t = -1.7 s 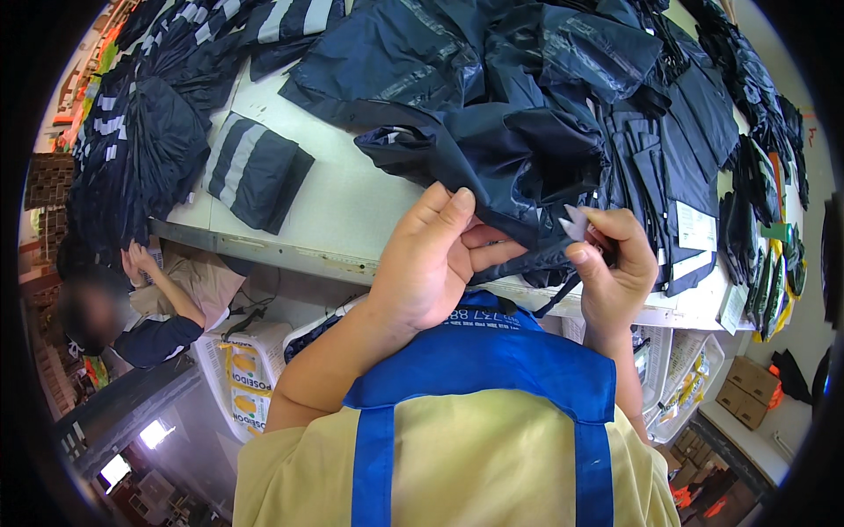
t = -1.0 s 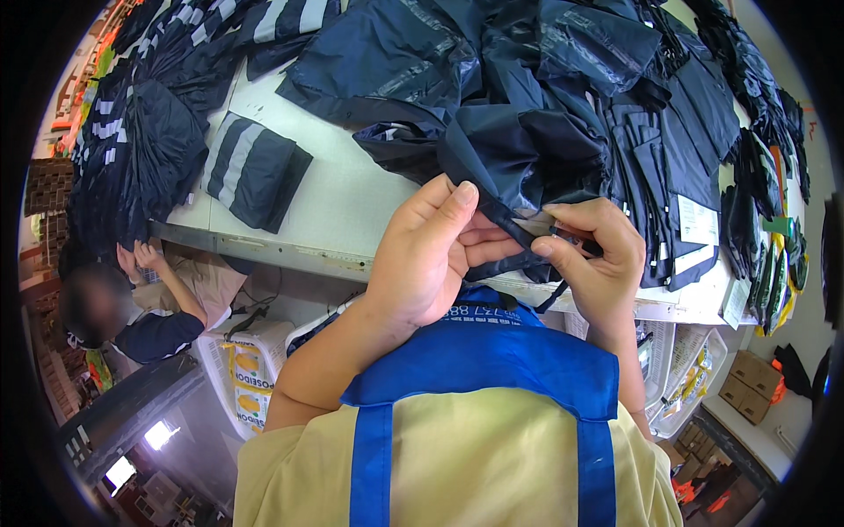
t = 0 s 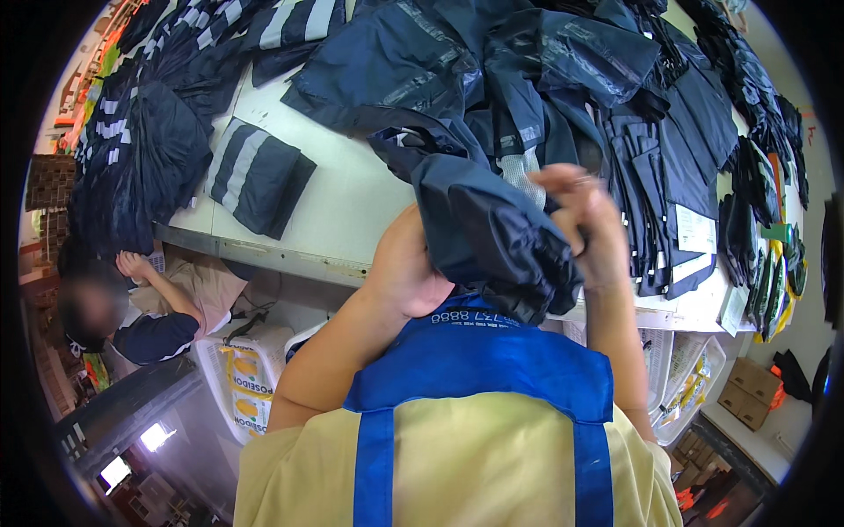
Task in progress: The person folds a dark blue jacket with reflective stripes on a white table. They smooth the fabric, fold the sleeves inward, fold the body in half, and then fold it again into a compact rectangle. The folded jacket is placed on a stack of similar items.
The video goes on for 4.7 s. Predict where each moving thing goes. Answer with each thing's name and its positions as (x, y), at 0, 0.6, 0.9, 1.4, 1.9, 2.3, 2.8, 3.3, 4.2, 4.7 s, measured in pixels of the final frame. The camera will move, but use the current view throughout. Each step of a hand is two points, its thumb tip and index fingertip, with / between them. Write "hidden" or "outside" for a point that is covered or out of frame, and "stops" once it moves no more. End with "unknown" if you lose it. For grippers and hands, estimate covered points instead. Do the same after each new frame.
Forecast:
dark blue jacket with reflective stripes: (481, 138) (474, 124) (460, 120) (456, 126) (476, 125) (479, 113) (447, 118) (432, 133) (427, 127) (435, 118)
thread snips on a dark strap: (584, 217) (572, 171) (551, 175) (469, 245) (605, 172) (485, 259) (554, 269) (551, 185) (539, 177) (611, 205)
left hand: (420, 195)/(474, 186) (459, 237)/(452, 208) (451, 220)/(442, 186) (351, 226)/(354, 190) (458, 201)/(466, 150) (576, 163)/(594, 134) (319, 108)/(327, 113) (450, 174)/(423, 129) (407, 176)/(344, 108) (460, 178)/(449, 117)
right hand: (590, 191)/(554, 175) (525, 176)/(536, 177) (484, 187)/(520, 191) (435, 269)/(441, 229) (588, 186)/(593, 179) (482, 267)/(476, 252) (554, 274)/(550, 255) (539, 204)/(536, 183) (527, 182)/(510, 154) (608, 202)/(596, 184)

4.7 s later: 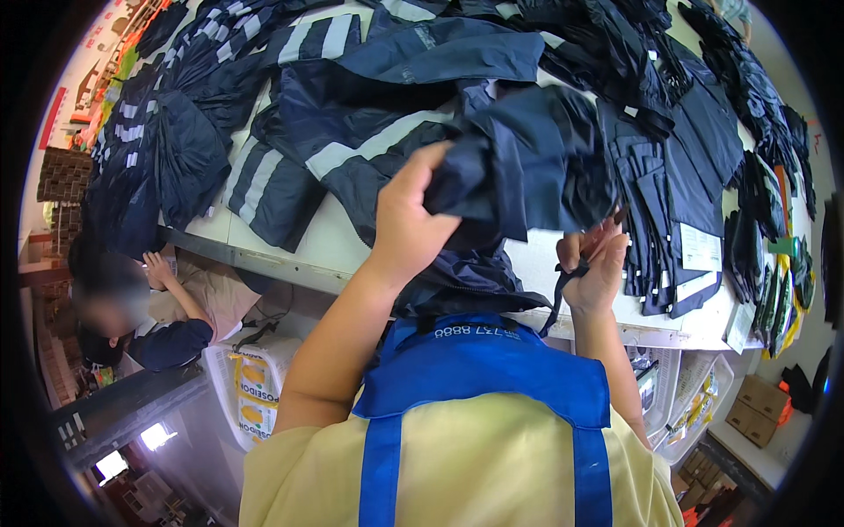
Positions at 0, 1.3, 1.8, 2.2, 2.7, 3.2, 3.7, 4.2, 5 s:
dark blue jacket with reflective stripes: (442, 145) (415, 170) (443, 164) (420, 151) (440, 144) (434, 152) (455, 186) (447, 187) (533, 171)
thread snips on a dark strap: (609, 227) (540, 273) (552, 268) (620, 200) (724, 182) (501, 256) (606, 320) (443, 97) hidden
left hand: (465, 202)/(454, 145) (453, 219)/(437, 199) (429, 173)/(422, 163) (514, 202)/(490, 187) (446, 198)/(412, 157) (397, 209)/(384, 191) (349, 198)/(350, 181) (372, 144)/(384, 125) (417, 143)/(382, 135)
right hand: (606, 223)/(595, 206) (490, 299)/(508, 250) (503, 270)/(532, 266) (567, 183)/(587, 200) (740, 173)/(724, 168) (507, 260)/(503, 247) (597, 333)/(600, 316) (404, 142)/(383, 50) unknown

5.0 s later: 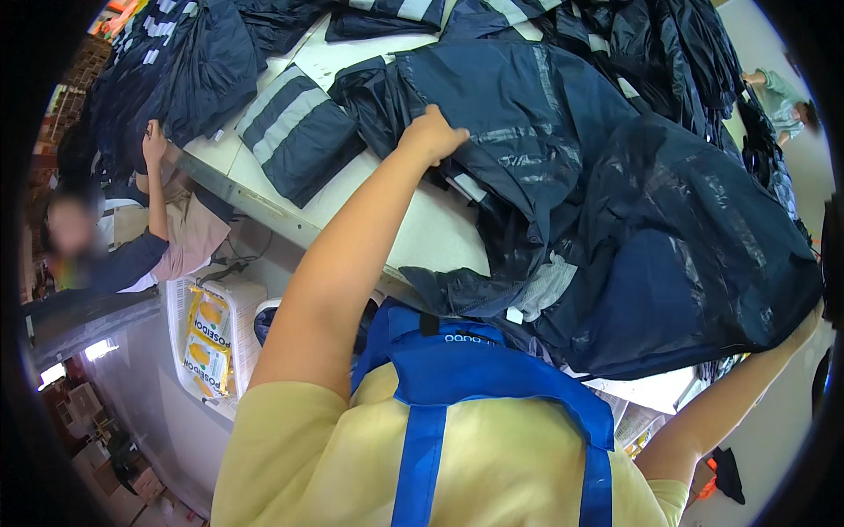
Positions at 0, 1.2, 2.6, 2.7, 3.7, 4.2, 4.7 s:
dark blue jacket with reflective stripes: (580, 211) (537, 178) (561, 201) (561, 201) (575, 202) (544, 212) (551, 223)
thread snips on a dark strap: hidden (502, 296) (509, 298) (510, 300) (642, 249) (509, 316) (539, 284)
left hand: (470, 137)/(433, 114) (451, 173)/(436, 140) (518, 228)/(527, 226) (517, 234)/(527, 233) (535, 300)/(548, 290) (490, 225)/(485, 219) (487, 266)/(496, 234)
right hand: (821, 275)/(816, 262) (516, 307)/(506, 291) (512, 306)/(508, 289) (514, 307)/(510, 290) (587, 246)/(594, 243) (502, 325)/(511, 297) (535, 298)/(541, 272)

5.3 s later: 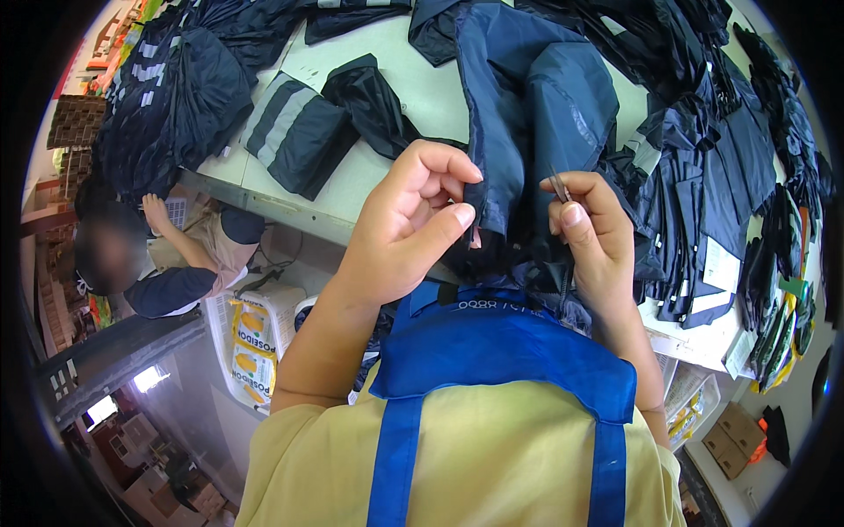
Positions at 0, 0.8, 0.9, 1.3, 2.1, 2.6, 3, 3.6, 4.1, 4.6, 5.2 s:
dark blue jacket with reflective stripes: (534, 152) (536, 155) (536, 155) (538, 161) (501, 175) (509, 165) (540, 143) (547, 158) (557, 160) (565, 165) (567, 170)
thread snips on a dark strap: (563, 196) (543, 248) (575, 238) (557, 241) (613, 132) (624, 114) (654, 123) (616, 157) (575, 171) (604, 172) (658, 156)
left hand: (467, 215)/(471, 172) (490, 246)/(495, 212) (494, 246)/(496, 213) (495, 244)/(496, 209) (390, 268)/(397, 265) (419, 90)/(419, 79) (450, 118)/(442, 72) (492, 176)/(505, 122) (508, 199)/(535, 150) (515, 205)/(541, 155) (510, 216)/(536, 163)
right hand: (553, 205)/(550, 188) (526, 254)/(530, 237) (537, 243)/(534, 239) (544, 263)/(557, 225) (586, 136)/(583, 143) (583, 150)/(596, 139) (614, 175)/(621, 146) (621, 193)/(631, 171) (564, 216)/(585, 168) (584, 220)/(607, 169) (634, 183)/(640, 156)

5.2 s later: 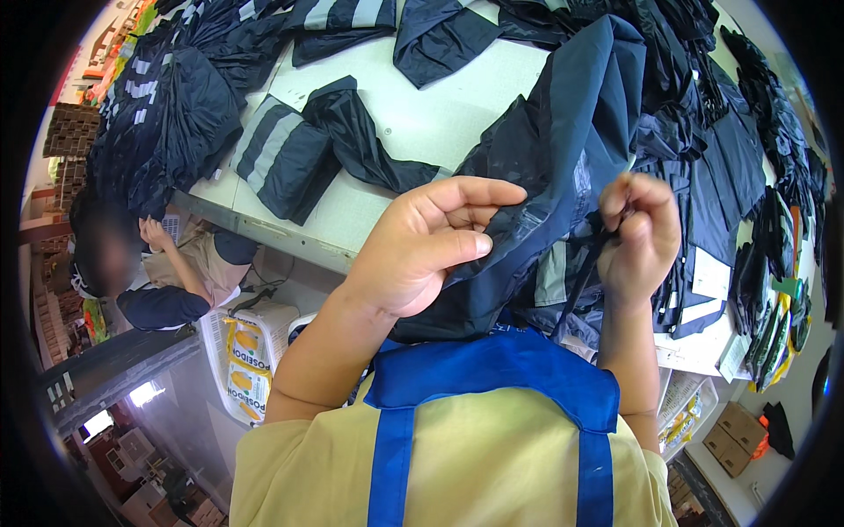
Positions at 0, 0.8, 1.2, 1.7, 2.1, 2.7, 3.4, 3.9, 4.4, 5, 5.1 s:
dark blue jacket with reflective stripes: (541, 204) (527, 216) (463, 193) (459, 195) (513, 158) (525, 148) (515, 183) (522, 178) (542, 130) (509, 231) (522, 236)
thread snips on a dark strap: (624, 200) (680, 226) (710, 188) (717, 213) (721, 230) (725, 252) stops
left hand: (484, 252)/(510, 197) (338, 254)/(350, 233) (331, 136)/(305, 108) (360, 255)/(342, 242) (340, 176)/(344, 167) outside (369, 92)/(432, 34) (412, 99)/(503, 5) outside (303, 144)/(323, 115) (333, 139)/(350, 110)
right hand: (610, 212)/(617, 183) (661, 212)/(671, 205) (707, 178)/(705, 169) (619, 262)/(618, 233) (684, 197)/(687, 185) (598, 278)/(603, 234) (467, 168)/(468, 168) (496, 136)/(488, 169) (645, 206)/(642, 224) (626, 315)/(634, 319) (599, 330)/(620, 310)

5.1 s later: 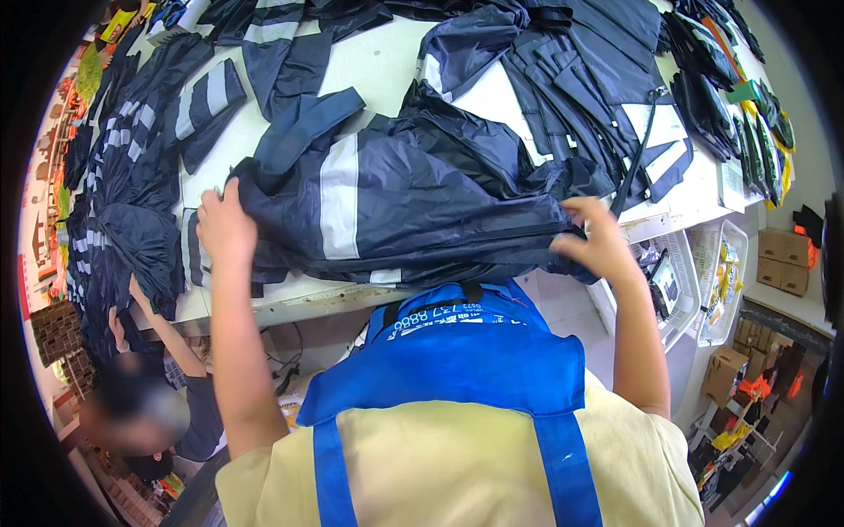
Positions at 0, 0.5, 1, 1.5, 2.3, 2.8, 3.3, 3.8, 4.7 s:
dark blue jacket with reflective stripes: (422, 198) (412, 199) (412, 195) (407, 201) (380, 197) (383, 189) (392, 183) (391, 182) (325, 165)
left hand: (235, 216)/(235, 185) (474, 248)/(467, 228) (462, 217)/(460, 212) (462, 220)/(456, 215) (264, 289)/(260, 279) (269, 245)/(268, 235) (268, 253)/(270, 239) (264, 249)/(250, 233) (137, 252)/(147, 235)
right hand: (561, 238)/(571, 208) (561, 217)/(564, 213) (555, 206)/(556, 198) (554, 205)/(560, 197) (412, 227)/(411, 213) (402, 215)/(403, 210) (403, 218)/(406, 211) (400, 223)/(405, 212) (733, 119)/(725, 106)

